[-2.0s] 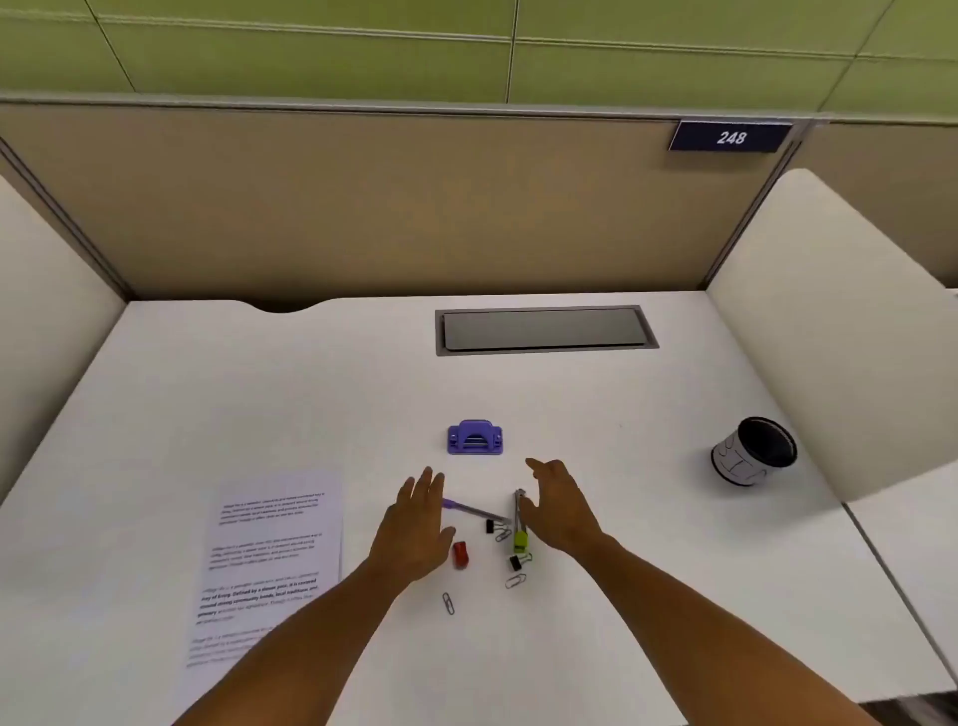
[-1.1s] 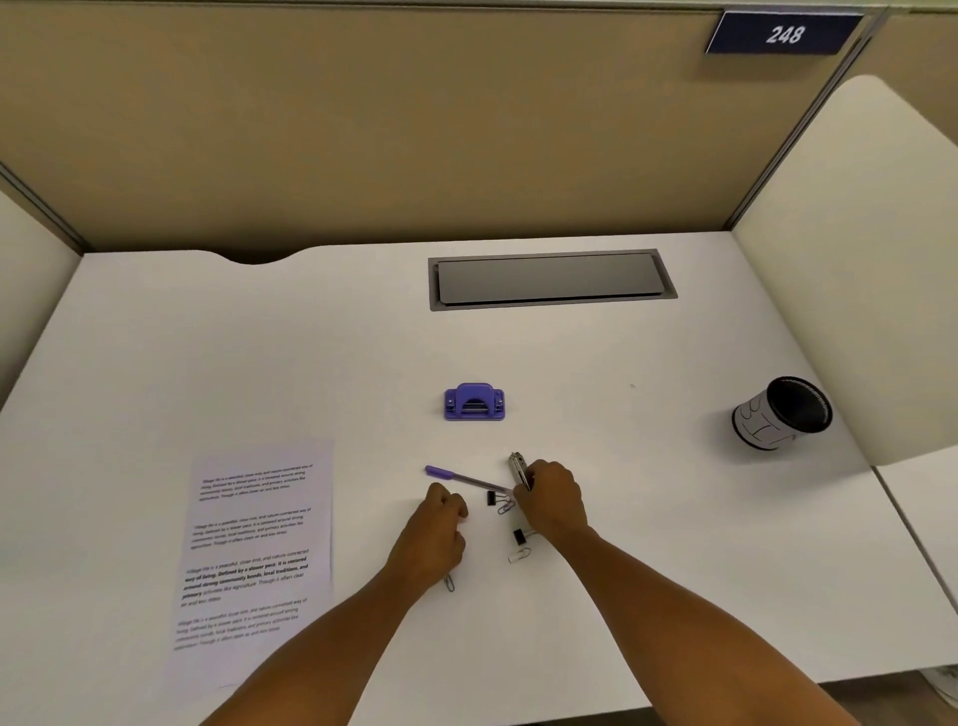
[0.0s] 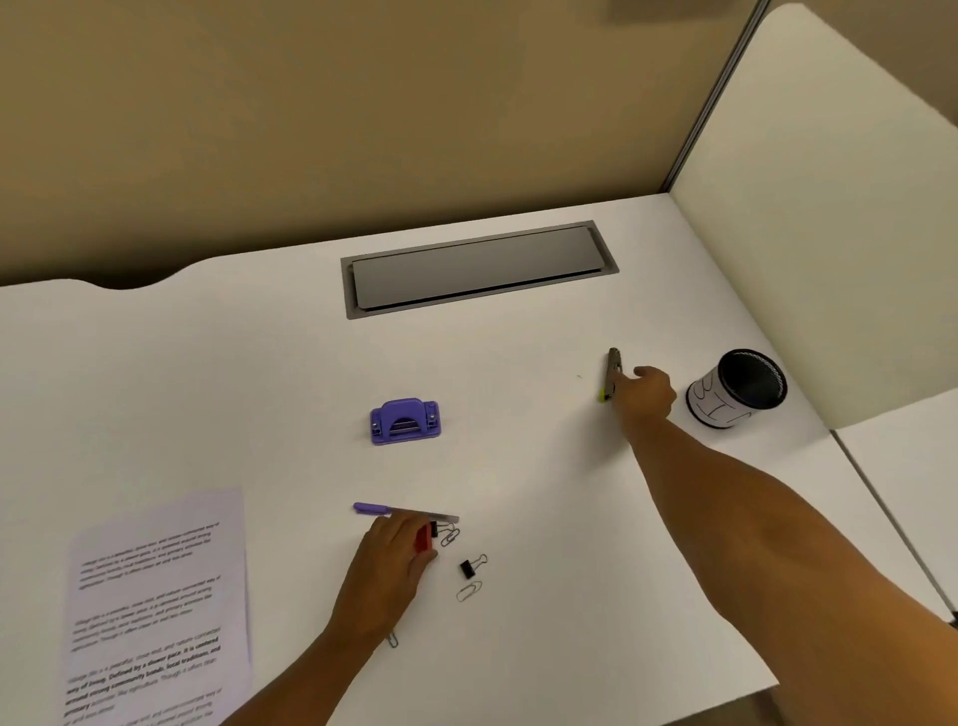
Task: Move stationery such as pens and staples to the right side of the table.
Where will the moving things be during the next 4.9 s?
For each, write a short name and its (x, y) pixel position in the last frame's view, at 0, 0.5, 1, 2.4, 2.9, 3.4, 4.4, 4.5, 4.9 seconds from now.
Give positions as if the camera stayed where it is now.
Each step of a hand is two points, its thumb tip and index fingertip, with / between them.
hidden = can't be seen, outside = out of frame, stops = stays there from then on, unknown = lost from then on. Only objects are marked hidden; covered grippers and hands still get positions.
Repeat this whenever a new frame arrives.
purple-capped pen: (406, 512) (406, 512) (401, 504) (561, 360) (590, 364) stops
small red sharpener: (424, 536) (398, 539) (391, 552) hidden (562, 377) (562, 377) (562, 377) (564, 360) (573, 348)
black binder clip: (437, 528) (437, 528) (425, 546) hidden (566, 400) (566, 400) (565, 385) (566, 375) (578, 362)
black binder clip: (470, 567) (470, 567) (470, 567) (470, 567) (470, 567) (470, 567) (470, 567) (470, 567) (595, 393)
left hand: (432, 549)/(421, 516) (401, 547)/(387, 520) (383, 575)/(365, 539) (374, 574)/(341, 527) stops
right hand: (621, 375)/(628, 377) (435, 486)/(443, 475) (402, 537)/(415, 491) (520, 407)/(552, 370) (488, 575)/(505, 508) (528, 427)/(583, 405) (520, 445)/(534, 395) (524, 429)/(543, 381) (528, 411)/(556, 372)

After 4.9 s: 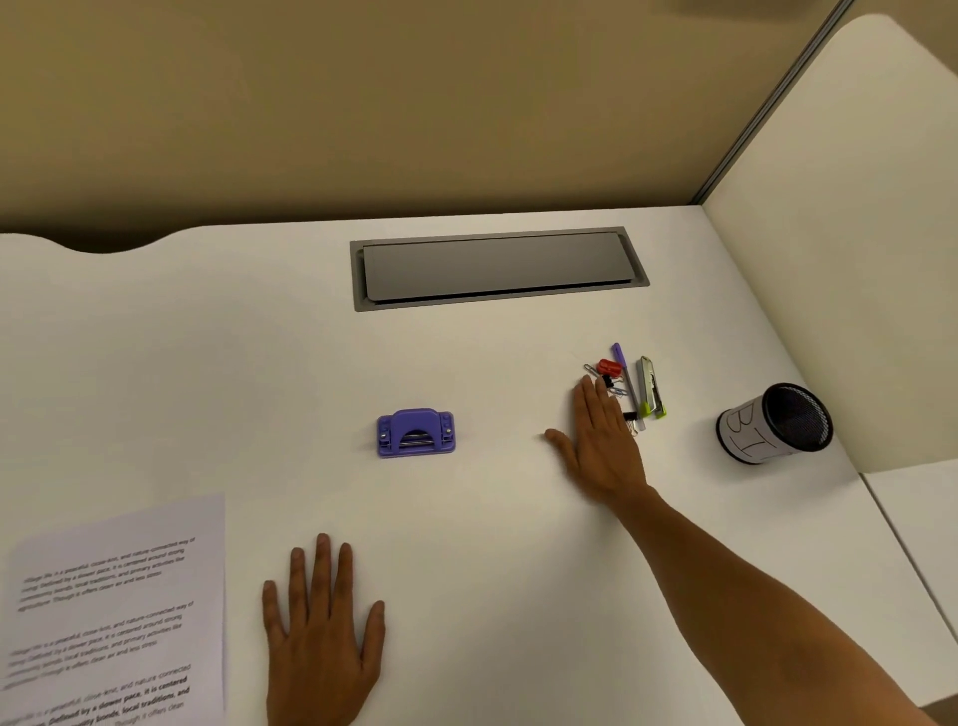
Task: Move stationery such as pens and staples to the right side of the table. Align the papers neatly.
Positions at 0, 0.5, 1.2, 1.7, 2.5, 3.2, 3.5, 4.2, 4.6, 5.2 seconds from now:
stack of printed papers: (108, 644) (108, 644) (108, 644) (108, 644) (148, 672) (156, 669) (147, 661) (205, 638) (195, 641) (142, 664)
left hand: (376, 602)/(341, 555) (373, 607)/(338, 551) (223, 662)/(153, 636) outside outside outside outside/(40, 718) (93, 715)/(94, 678) (73, 724)/(79, 691) outside
right hand: (551, 430)/(582, 389) (507, 519)/(522, 471) (414, 596)/(434, 542) (227, 687)/(268, 629) (193, 689)/(224, 654) (218, 670)/(254, 624) (235, 652)/(267, 621) (259, 637)/(258, 614) (249, 637)/(254, 612) (184, 668)/(220, 627)

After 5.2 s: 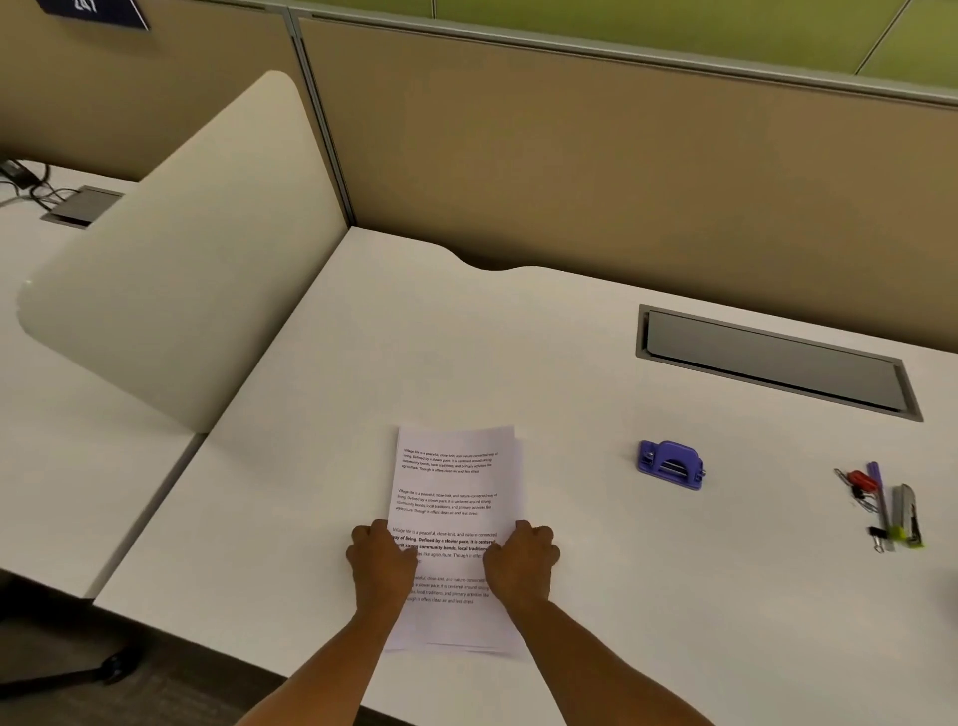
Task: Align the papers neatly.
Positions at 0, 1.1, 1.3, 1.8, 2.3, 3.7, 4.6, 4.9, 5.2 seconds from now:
stack of printed papers: (452, 534) (487, 549) (497, 559) (552, 568) (551, 594) (541, 600) (581, 618) (583, 627) (583, 618)
left hand: (412, 550)/(393, 535) (446, 545)/(438, 524) (460, 549)/(455, 533) (468, 606)/(466, 593) (480, 630)/(465, 608) (460, 628)/(457, 612) (513, 589)/(503, 582) (528, 573)/(526, 557) (529, 575)/(530, 554)
right hand: (500, 545)/(515, 533) (532, 558)/(530, 539) (547, 569)/(558, 548) (584, 604)/(599, 581) (631, 614)/(625, 600) (643, 621)/(638, 614) (633, 652)/(620, 641) (638, 643)/(630, 641) (642, 625)/(656, 590)

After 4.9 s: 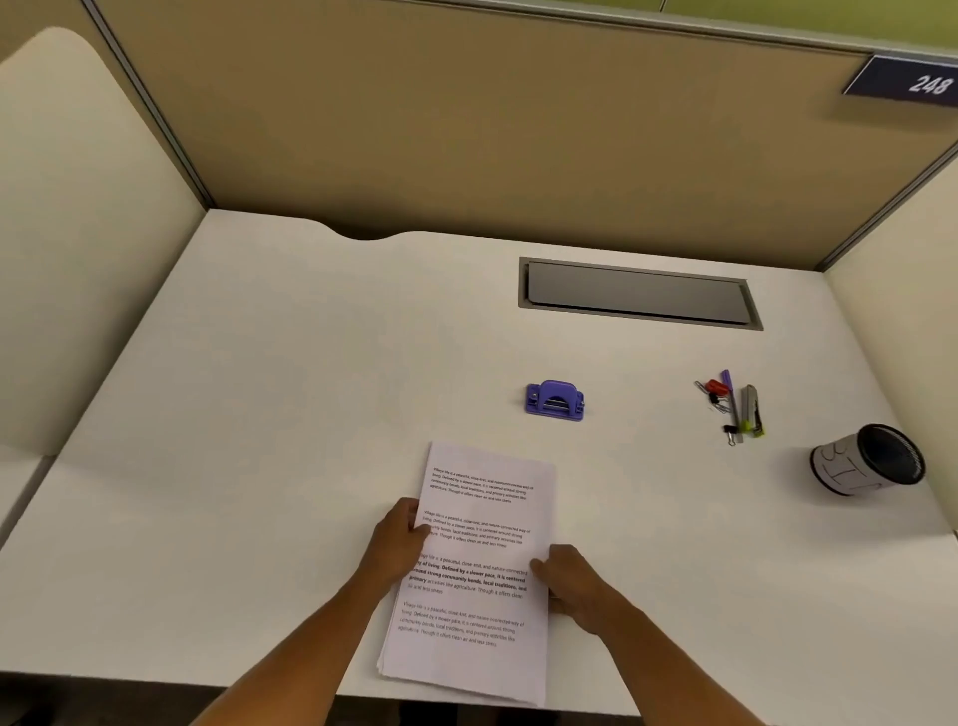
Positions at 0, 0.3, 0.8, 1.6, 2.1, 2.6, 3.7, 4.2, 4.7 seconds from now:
stack of printed papers: (479, 563) (478, 555) (486, 555) (485, 555) (496, 537) (500, 532) (505, 532) (518, 525) (509, 531)
left hand: (427, 527)/(425, 513) (428, 528)/(429, 509) (430, 533)/(433, 493) (429, 534)/(425, 483) (425, 552)/(431, 534) (428, 611)/(438, 583) (415, 591)/(430, 561) (420, 563)/(443, 543) (477, 464)/(472, 458)
right hand: (534, 566)/(527, 566) (534, 550)/(548, 516) (522, 554)/(560, 510) (522, 548)/(565, 503) (545, 569)/(541, 558) (550, 561)/(544, 550) (552, 578)/(539, 574) (557, 552)/(550, 541) (553, 552)/(543, 543)

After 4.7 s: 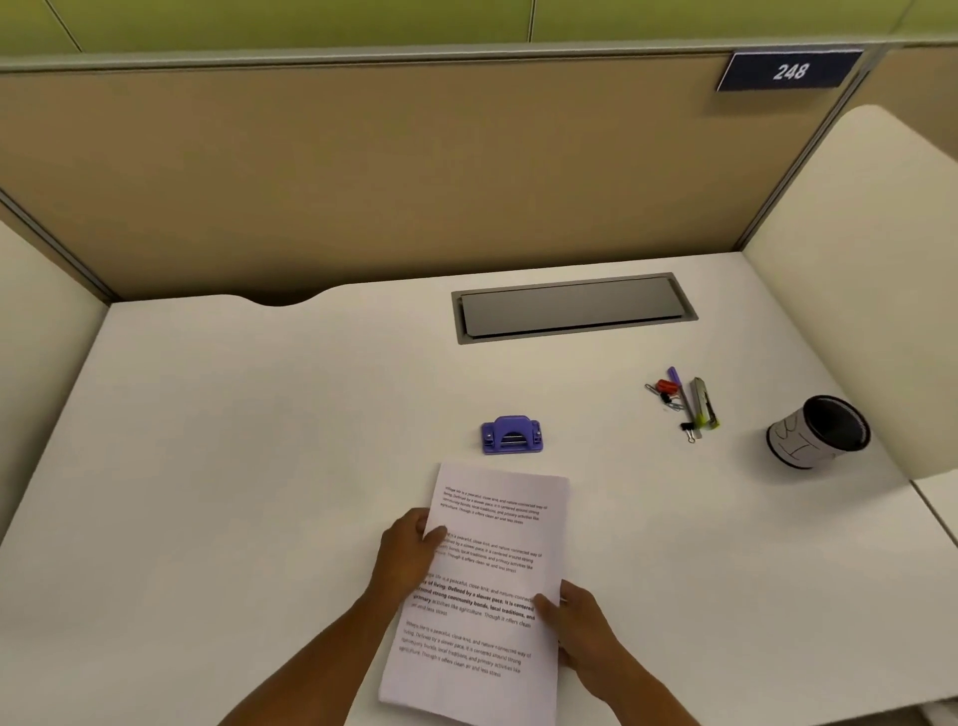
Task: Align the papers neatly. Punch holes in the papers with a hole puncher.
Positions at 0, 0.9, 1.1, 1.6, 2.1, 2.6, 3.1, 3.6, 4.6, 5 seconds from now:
stack of printed papers: (488, 587) (489, 577) (487, 577) (497, 566) (489, 590) (492, 591) (527, 565) (535, 541) (537, 535) (543, 540)
left hand: (441, 523)/(436, 516) (441, 506)/(415, 476) (444, 504)/(419, 473) (428, 583)/(424, 575) (411, 671)/(416, 657) (406, 648)/(411, 639) (429, 475)/(434, 478) (532, 444)/(527, 442) (549, 433)/(546, 431) (548, 443)/(542, 445)
right hand: (537, 599)/(525, 591) (531, 559)/(563, 514) (530, 558)/(558, 515) (550, 566)/(554, 538) (548, 587)/(532, 580) (541, 610)/(534, 617) (555, 606)/(546, 610) (560, 581)/(551, 582) (575, 577)/(596, 555) (584, 564)/(628, 545)

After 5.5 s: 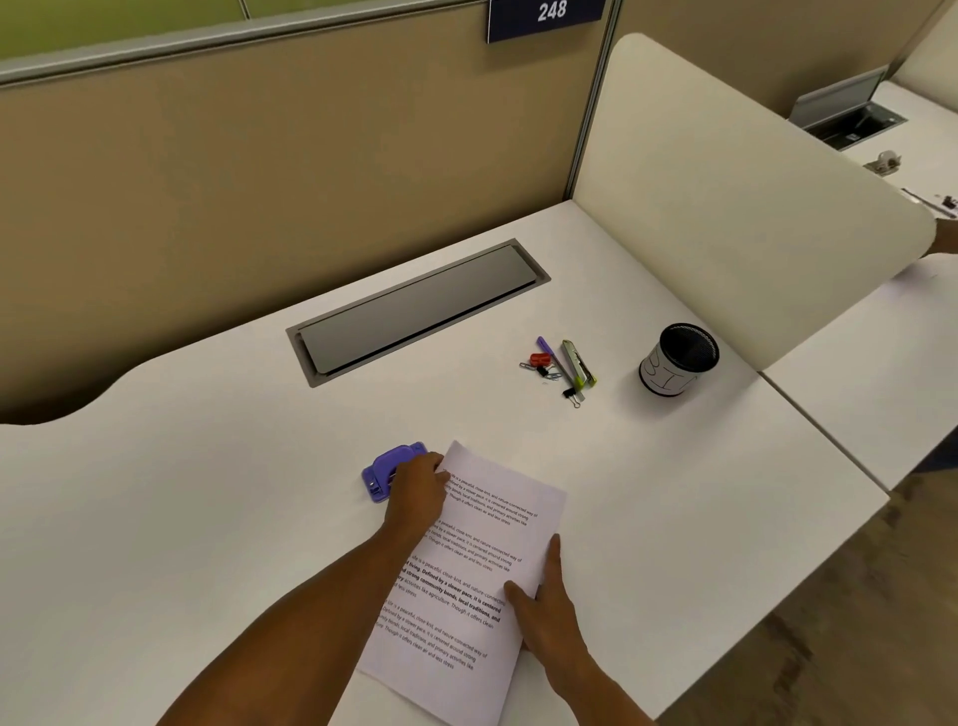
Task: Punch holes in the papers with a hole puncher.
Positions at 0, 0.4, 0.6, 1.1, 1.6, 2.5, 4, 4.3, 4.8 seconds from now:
stack of printed papers: (469, 575) (465, 571) (464, 568) (498, 536) (480, 540) (447, 586) (431, 548) (423, 544) (417, 539)
left hand: (442, 469)/(438, 460) (435, 460)/(436, 462) (436, 454)/(436, 456) (402, 520)/(403, 519) (404, 585)/(404, 569) (347, 621)/(365, 619) (343, 598)/(345, 594) (331, 590)/(332, 586) (319, 568)/(326, 584)
right hand: (507, 580)/(554, 535) (512, 595)/(519, 576) (510, 606)/(496, 592) (532, 584)/(525, 569) (515, 588)/(511, 572) (552, 554)/(541, 547) (527, 528)/(515, 517) (518, 525)/(508, 514) (513, 522)/(505, 509)

